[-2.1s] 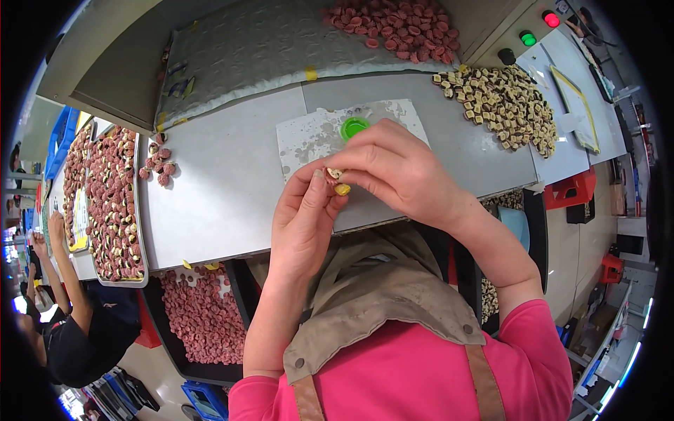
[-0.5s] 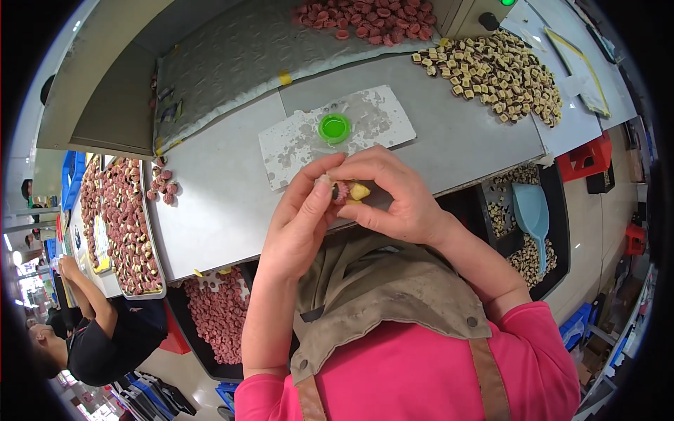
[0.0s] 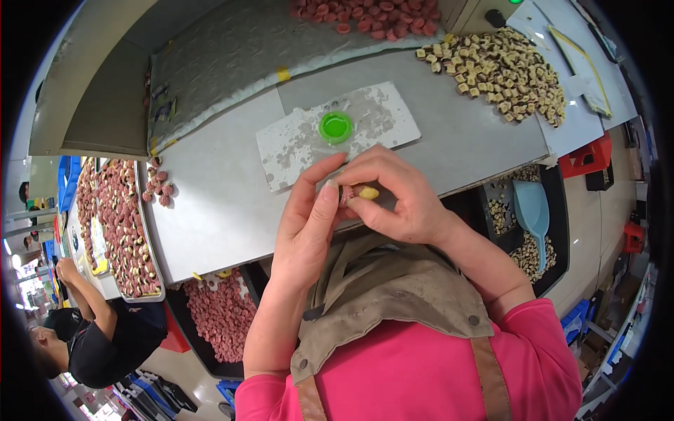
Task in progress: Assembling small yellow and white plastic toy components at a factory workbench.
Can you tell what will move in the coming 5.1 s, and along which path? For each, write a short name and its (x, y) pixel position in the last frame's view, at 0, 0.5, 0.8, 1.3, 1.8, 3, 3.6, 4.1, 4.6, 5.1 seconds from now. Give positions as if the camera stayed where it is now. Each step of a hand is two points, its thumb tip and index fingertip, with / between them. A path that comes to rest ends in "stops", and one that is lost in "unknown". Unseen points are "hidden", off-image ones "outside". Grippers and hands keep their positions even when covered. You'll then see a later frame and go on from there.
pink plastic toy shell: (345, 195) (269, 204) (223, 210) (158, 221) stops
pink plastic toy shell: hidden hidden hidden hidden hidden hidden hidden (295, 189) (308, 190) (314, 181)
cream and brown toy piece: hidden hidden hidden hidden (438, 120) (436, 130) (441, 131) (423, 137) (421, 135) (420, 129)
left hand: (326, 187)/(337, 161) (177, 197)/(166, 189) (221, 133)/(210, 110) (334, 43)/(331, 34) (283, 109)/(275, 86) (306, 201)/(312, 180) (304, 201)/(315, 176) (283, 200)/(297, 174) (291, 197)/(300, 170) (295, 190)/(307, 164)
right hand: (354, 205)/(340, 186) (432, 69)/(430, 54) (415, 67)/(413, 60) (444, 120)/(439, 112) (449, 127)/(440, 115) (447, 135)/(440, 122) (452, 135)/(445, 123) (431, 137)/(422, 128) (434, 146)/(426, 126) (428, 134)/(421, 122)

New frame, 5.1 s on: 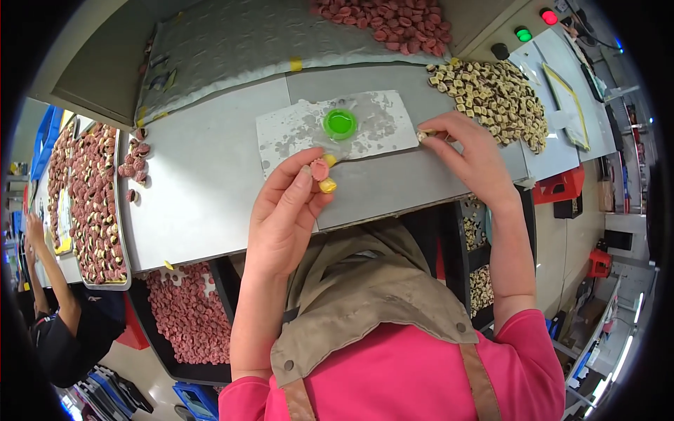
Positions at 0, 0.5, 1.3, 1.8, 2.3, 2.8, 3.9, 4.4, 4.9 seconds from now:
pink plastic toy shell: (319, 169) (310, 171) (306, 173) (306, 173) (308, 172) (302, 172) (306, 169) stops
cream and brown toy piece: (422, 136) (419, 131) (448, 119) (421, 108) (424, 113) (367, 110) (332, 145) (332, 132) (318, 160)
left hand: (300, 176)/(312, 152) (293, 176)/(302, 151) (290, 179)/(299, 154) (288, 181)/(298, 153) (285, 180)/(296, 152) (296, 184)/(296, 153) (287, 169)/(309, 153) (291, 168)/(307, 150) (289, 168)/(313, 153)
right hand: (430, 141)/(425, 129) (442, 130)/(437, 118) (453, 123)/(447, 109) (428, 116)/(421, 103) (435, 119)/(432, 108) (382, 116)/(377, 103) (348, 151)/(332, 134) (349, 135)/(336, 121) (335, 162)/(322, 146)

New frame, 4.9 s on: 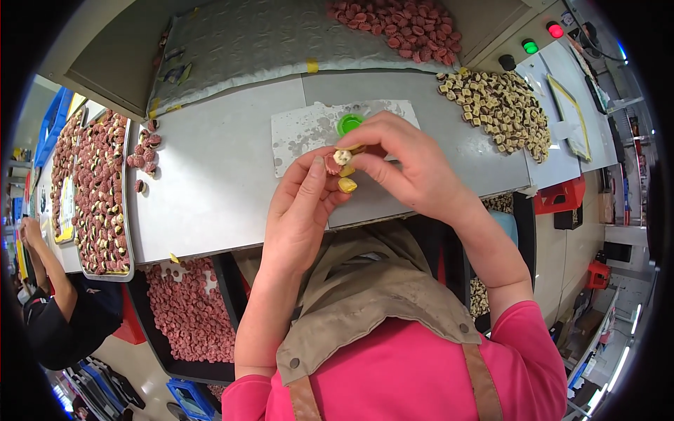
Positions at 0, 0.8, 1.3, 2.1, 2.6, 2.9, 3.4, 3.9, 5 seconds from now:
pink plastic toy shell: (333, 164) (374, 191) (378, 190) (384, 189) hidden hidden hidden hidden hidden
cream and brown toy piece: (342, 157) (382, 190) (387, 198) (378, 190) hidden hidden hidden hidden hidden
cream and brown toy piece: hidden hidden hidden hidden hidden hidden (448, 120) (454, 141) (455, 143)
left hand: (313, 163)/(335, 151) (362, 186)/(357, 150) (377, 186)/(370, 156) (371, 182)/(369, 159) (231, 181)/(235, 169) (178, 145)/(176, 135) (342, 27)/(339, 11) (343, 28)/(339, 13) (297, 34)/(292, 29)
right hand: (359, 160)/(347, 144) (381, 206)/(377, 179) (381, 213)/(381, 184) (391, 199)/(383, 181) (429, 162)/(425, 154) (468, 98)/(469, 89) (448, 124)/(451, 117) (451, 152)/(455, 136) (456, 153)/(457, 140)

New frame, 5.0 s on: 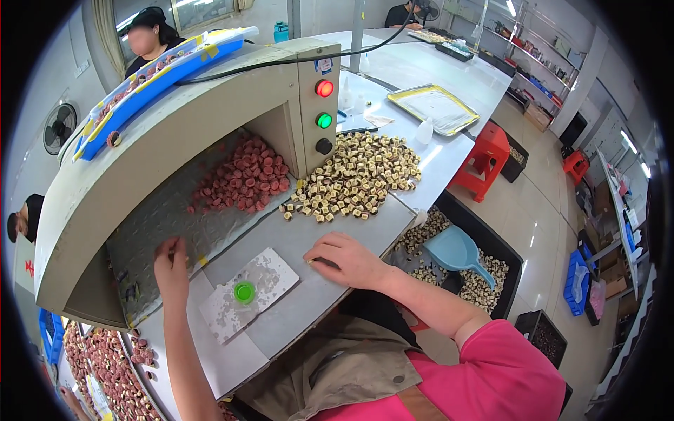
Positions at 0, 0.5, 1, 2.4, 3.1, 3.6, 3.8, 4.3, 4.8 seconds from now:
pink plastic toy shell: hidden (222, 328) (234, 328) (231, 330) (234, 333) (262, 334) (264, 335) (275, 330) (277, 328)
cream and brown toy piece: (311, 261) (309, 261) (309, 259) (236, 298) (230, 333) (262, 331) (268, 333) (279, 328) (281, 326)
left hand: (181, 246)/(177, 242) (216, 334)/(215, 324) (233, 335)/(231, 325) (228, 336)/(223, 320) (223, 337)/(231, 323) (249, 333)/(245, 313) (252, 336)/(242, 314) (267, 329)/(253, 306) (271, 330)/(258, 305)
right hand: (317, 267)/(310, 258) (314, 265)/(308, 257) (316, 264)/(309, 256) (244, 297)/(235, 293) (239, 329)/(225, 325) (262, 338)/(253, 325) (269, 343)/(261, 328) (282, 343)/(272, 323) (284, 343)/(273, 324)

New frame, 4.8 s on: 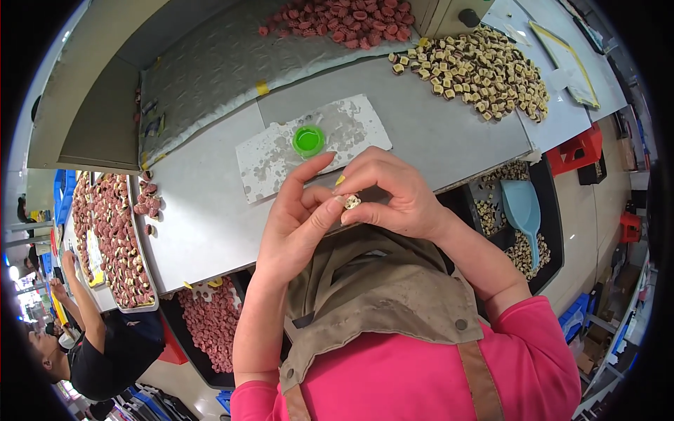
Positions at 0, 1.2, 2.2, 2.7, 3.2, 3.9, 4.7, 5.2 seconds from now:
cream and brown toy piece: (352, 201) (336, 206) hidden hidden hidden hidden hidden hidden
cream and brown toy piece: hidden hidden hidden hidden (565, 65) (408, 117) (300, 140) (294, 144)
left hand: (337, 201)/(326, 160) (327, 197)/(330, 169) (215, 101)/(210, 81) (268, 38)/(254, 24) (240, 48)/(236, 35) (250, 204)/(259, 177) (257, 203)/(263, 177) (261, 205)/(268, 178)
right hand: (347, 226)/(343, 193) (355, 205)/(341, 196) (400, 78)/(396, 66) unknown

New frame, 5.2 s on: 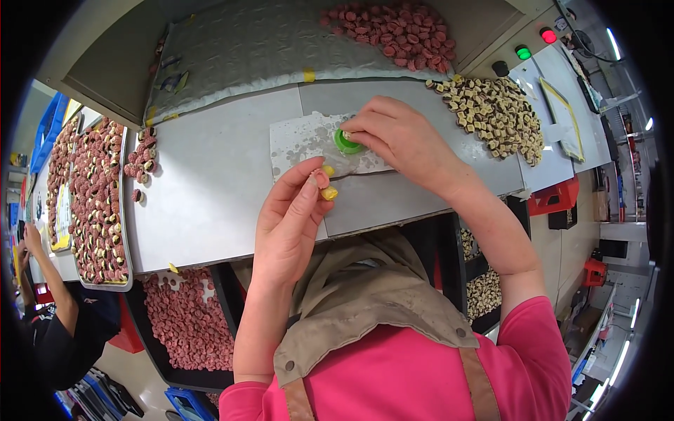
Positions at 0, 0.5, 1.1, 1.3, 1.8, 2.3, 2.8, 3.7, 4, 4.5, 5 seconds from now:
pink plastic toy shell: (320, 179) (318, 178) (321, 181) (321, 180) (365, 196) (381, 202) (386, 199) hidden hidden hidden hidden
cream and brown toy piece: (347, 135) (348, 139) (326, 176) (328, 176) (373, 197) (387, 202) (378, 199) hidden hidden hidden hidden
cream and brown toy piece: hidden hidden hidden hidden hidden hidden hidden hidden hidden (462, 130) (467, 153)
left hand: (309, 186)/(316, 160) (299, 186)/(305, 159) (302, 185)/(312, 166) (317, 189)/(314, 167) (356, 198)/(345, 163) (378, 196)/(367, 168) (373, 182)/(374, 166) (232, 197)/(224, 183) (152, 182)/(147, 171) (240, 80)/(239, 77) (295, 44)/(294, 27)
right hand: (359, 141)/(351, 129) (364, 143)/(354, 130) (340, 182)/(330, 167) (339, 187)/(332, 172) (368, 213)/(368, 184) (381, 220)/(385, 191) (378, 216)/(384, 185) (430, 184)/(423, 168) (472, 139)/(469, 126) (473, 139)/(473, 125) (469, 161)/(469, 150)

